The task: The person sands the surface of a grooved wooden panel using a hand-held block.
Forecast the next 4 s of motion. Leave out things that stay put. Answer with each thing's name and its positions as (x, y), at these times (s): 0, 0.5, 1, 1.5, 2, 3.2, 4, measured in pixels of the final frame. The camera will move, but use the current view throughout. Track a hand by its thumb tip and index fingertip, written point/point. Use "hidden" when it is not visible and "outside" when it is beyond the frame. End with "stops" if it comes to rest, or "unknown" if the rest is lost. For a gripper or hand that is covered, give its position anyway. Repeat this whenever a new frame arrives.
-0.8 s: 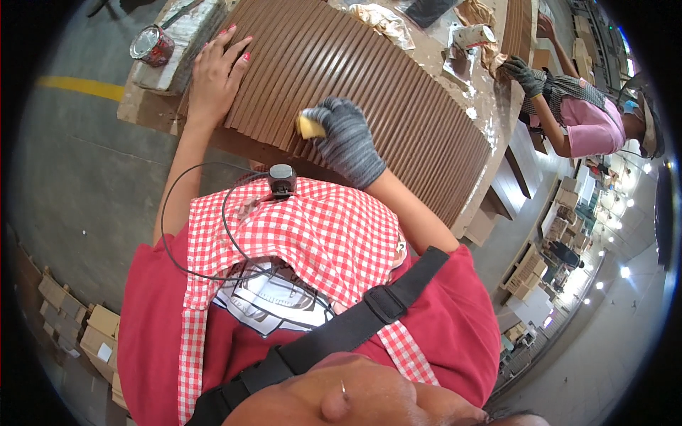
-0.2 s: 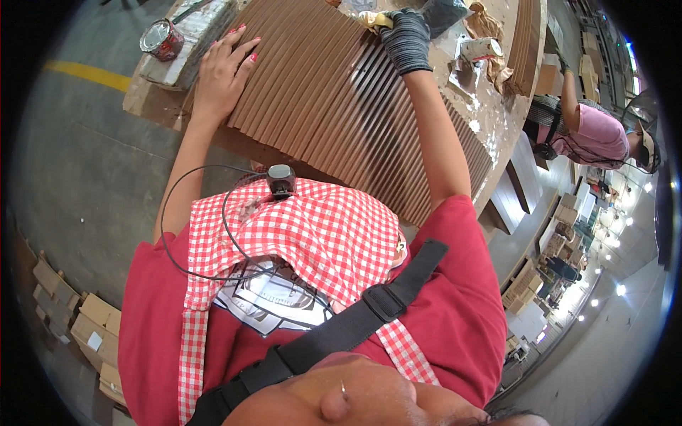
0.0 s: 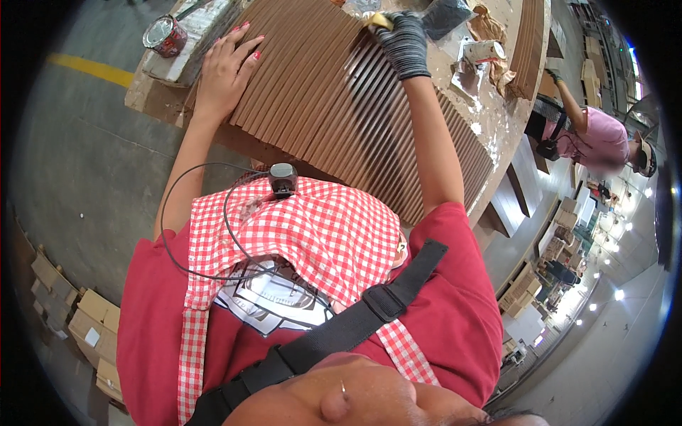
yellow sanding block: (378, 20) (329, 88) (305, 116) (297, 110) (368, 15) (276, 130) (322, 103)
right hand: (373, 25)/(383, 15) (334, 93)/(335, 76) (310, 130)/(310, 104) (299, 119)/(301, 97) (362, 21)/(372, 16) (282, 139)/(283, 116) (312, 118)/(332, 93)

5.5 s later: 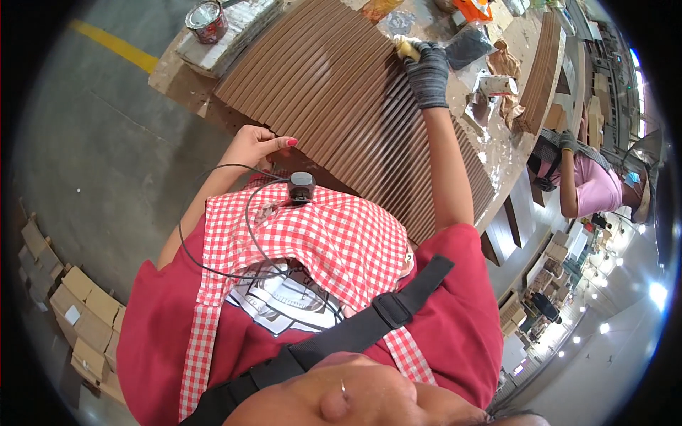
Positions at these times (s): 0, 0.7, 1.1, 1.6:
yellow sanding block: (407, 49) (376, 43) (389, 37) (305, 136)
left hand: (290, 141)/(280, 154) (291, 141)/(283, 149) (296, 139)/(289, 147) (274, 151)/(282, 147)
right hand: (403, 58)/(409, 46) (370, 48)/(377, 37) (381, 42)/(389, 33) (304, 142)/(307, 118)

